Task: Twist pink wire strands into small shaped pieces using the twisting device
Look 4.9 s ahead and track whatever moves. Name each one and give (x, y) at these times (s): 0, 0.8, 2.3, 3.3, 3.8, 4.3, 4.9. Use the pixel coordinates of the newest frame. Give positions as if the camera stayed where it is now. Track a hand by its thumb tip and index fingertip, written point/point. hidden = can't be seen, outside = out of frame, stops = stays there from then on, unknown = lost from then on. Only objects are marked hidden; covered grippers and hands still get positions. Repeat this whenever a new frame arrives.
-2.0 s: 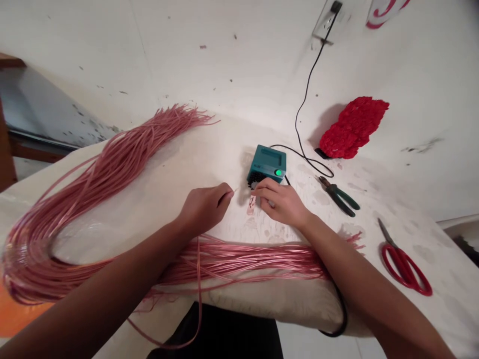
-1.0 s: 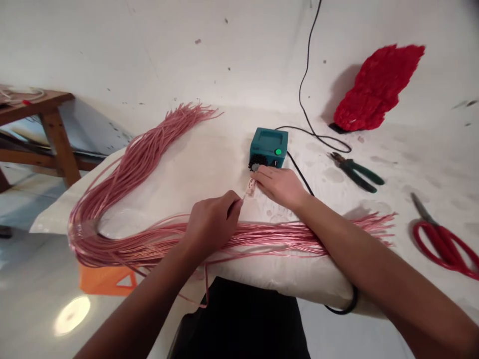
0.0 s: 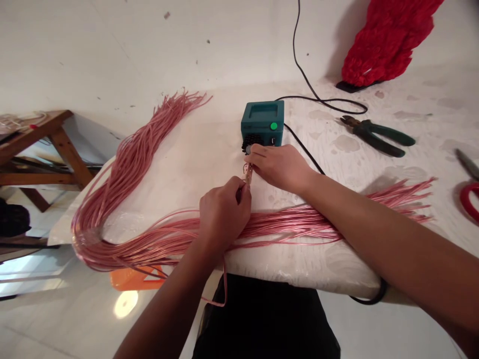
single pink wire strand: (225, 265) (223, 261) (226, 265) (225, 264) (219, 263) (202, 276) (184, 276)
left hand: (244, 187)/(243, 192) (242, 186)/(242, 191) (242, 187)/(241, 194) (242, 189)/(241, 196) (232, 192)/(233, 199) (219, 204)/(225, 206) (210, 251)/(217, 255)
right hand: (253, 162)/(249, 163) (255, 163)/(247, 162) (274, 124)/(273, 116) (273, 126)/(272, 116) (273, 125)/(273, 117) (278, 121)/(273, 115) (274, 181)/(268, 185)

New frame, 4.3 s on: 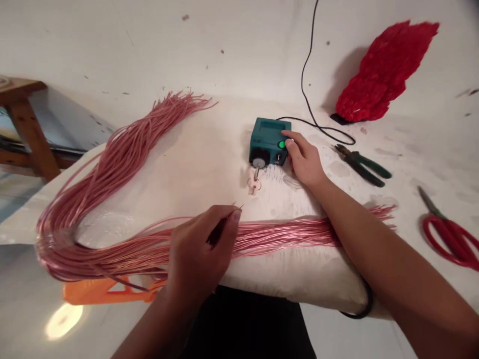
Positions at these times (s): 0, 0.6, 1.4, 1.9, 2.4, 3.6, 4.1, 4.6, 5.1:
single pink wire strand: (214, 291) (197, 291) (246, 274) (213, 292) outside hidden hidden hidden hidden
red-handled scissors: (443, 227) (443, 227) (443, 229) (471, 252) hidden hidden hidden hidden hidden
left hand: (233, 215)/(238, 217) (227, 265)/(233, 269) (238, 282)/(245, 289) (227, 324)/(236, 336) outside unknown
right hand: (288, 141)/(282, 134) (290, 198)/(281, 200) (440, 230)/(461, 233) (466, 254)/outside outside unknown

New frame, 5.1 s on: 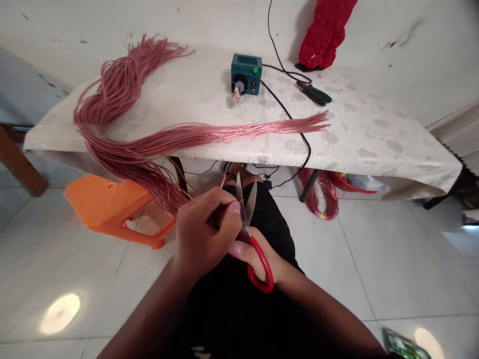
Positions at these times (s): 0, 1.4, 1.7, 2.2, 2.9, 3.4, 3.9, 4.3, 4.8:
right hand: (225, 246)/(220, 259) (222, 249)/(223, 275) (220, 246)/(224, 275) (224, 251)/(219, 263) (228, 248)/(223, 266) (225, 253)/(221, 276) (225, 249)/(228, 277) (230, 248)/(218, 260) (229, 243)/(219, 264)

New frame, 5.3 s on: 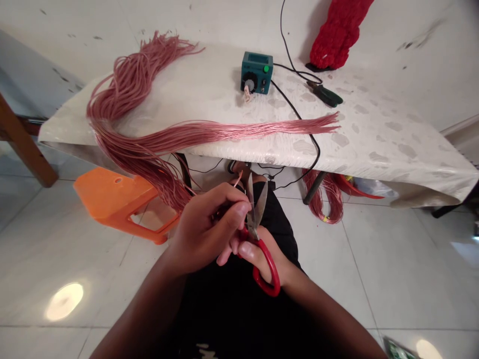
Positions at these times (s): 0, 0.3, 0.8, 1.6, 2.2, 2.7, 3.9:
single pink wire strand: (237, 181) (234, 182) (234, 181) (236, 185) (235, 183) (235, 183) (238, 193)
left hand: (246, 207)/(247, 215) (242, 210)/(244, 217) (240, 210)/(242, 217) (241, 214)/(244, 219) (243, 211)/(245, 217) (243, 208)/(242, 218) (241, 209)/(239, 221)
right hand: (234, 245)/(226, 263) (232, 246)/(229, 262) (230, 249)/(233, 261) (222, 253)/(236, 267) (233, 247)/(227, 259) (232, 249)/(229, 262) (234, 257)/(235, 266)

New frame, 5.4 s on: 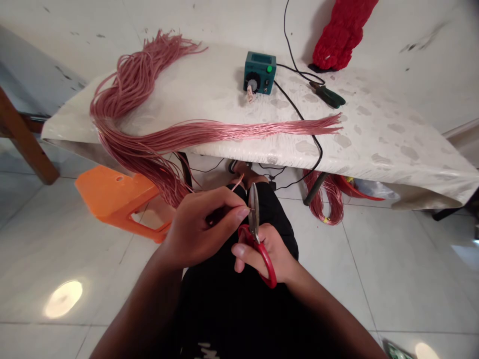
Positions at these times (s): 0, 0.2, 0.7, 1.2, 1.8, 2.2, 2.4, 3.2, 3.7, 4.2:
red-handled scissors: (257, 239) (256, 239) (255, 239) (257, 237) (272, 232) (275, 226) (273, 228) (266, 232) (262, 234) (259, 236)
left hand: (243, 210)/(243, 217) (243, 209)/(244, 217) (242, 209)/(243, 216) (242, 208)/(242, 215) (242, 206)/(244, 211) (244, 208)/(247, 214) (248, 212)/(251, 218) (251, 212)/(254, 218) (247, 211)/(248, 219) (244, 211)/(247, 218)
right hand: (227, 251)/(239, 270) (226, 252)/(238, 270) (230, 251)/(236, 271) (236, 249)/(236, 265) (244, 241)/(263, 245) (240, 234)/(262, 240) (245, 236)/(255, 248) (242, 245)/(236, 240) (237, 245)/(234, 243) (234, 248)/(231, 248)

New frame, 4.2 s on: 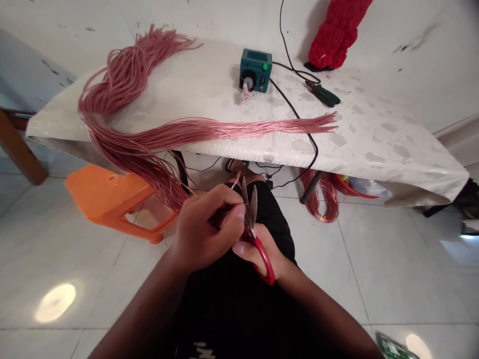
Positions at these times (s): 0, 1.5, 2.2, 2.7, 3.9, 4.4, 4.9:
single pink wire strand: (234, 183) (236, 185) (231, 181) hidden (243, 192) (248, 195) (247, 216)
red-handled scissors: (253, 235) (253, 237) (346, 159) (365, 110) (380, 106) stops
right hand: (229, 247)/(227, 248) (227, 246)/(226, 265) (320, 155)/(316, 180) (378, 112)/(378, 115) (254, 197)/(243, 199) (250, 198)/(246, 199) (252, 207)/(251, 202)

